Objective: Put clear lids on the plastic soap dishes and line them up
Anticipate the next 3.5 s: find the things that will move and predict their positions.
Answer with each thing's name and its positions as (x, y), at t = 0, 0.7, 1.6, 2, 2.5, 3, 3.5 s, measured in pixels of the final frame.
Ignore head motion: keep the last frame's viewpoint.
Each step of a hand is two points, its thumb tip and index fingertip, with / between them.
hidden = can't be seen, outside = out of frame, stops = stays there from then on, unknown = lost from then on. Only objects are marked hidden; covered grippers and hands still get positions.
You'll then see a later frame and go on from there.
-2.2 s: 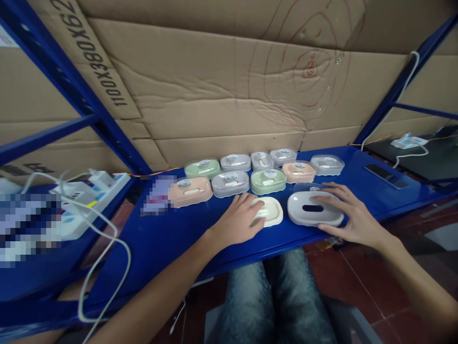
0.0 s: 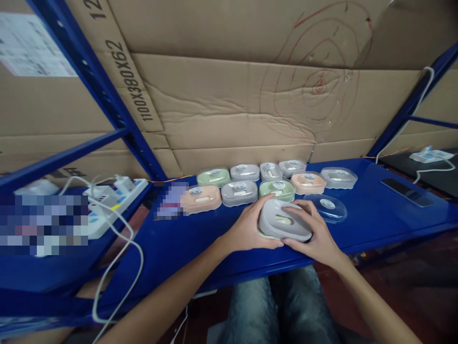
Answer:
grey slotted soap dish: (285, 221) (281, 215) (279, 215) (279, 218) (278, 221) (276, 222) (275, 219)
left hand: (284, 248)/(275, 194) (272, 209)/(274, 202) (260, 195)/(272, 200) (263, 199)/(273, 202) (260, 203)/(269, 205) (273, 216)/(272, 207) (271, 215)/(268, 205)
right hand: (283, 240)/(284, 211) (278, 228)/(281, 204) (278, 235)/(275, 212) (279, 238)/(282, 208) (279, 241)/(284, 211) (276, 241)/(274, 215) (282, 225)/(288, 196)

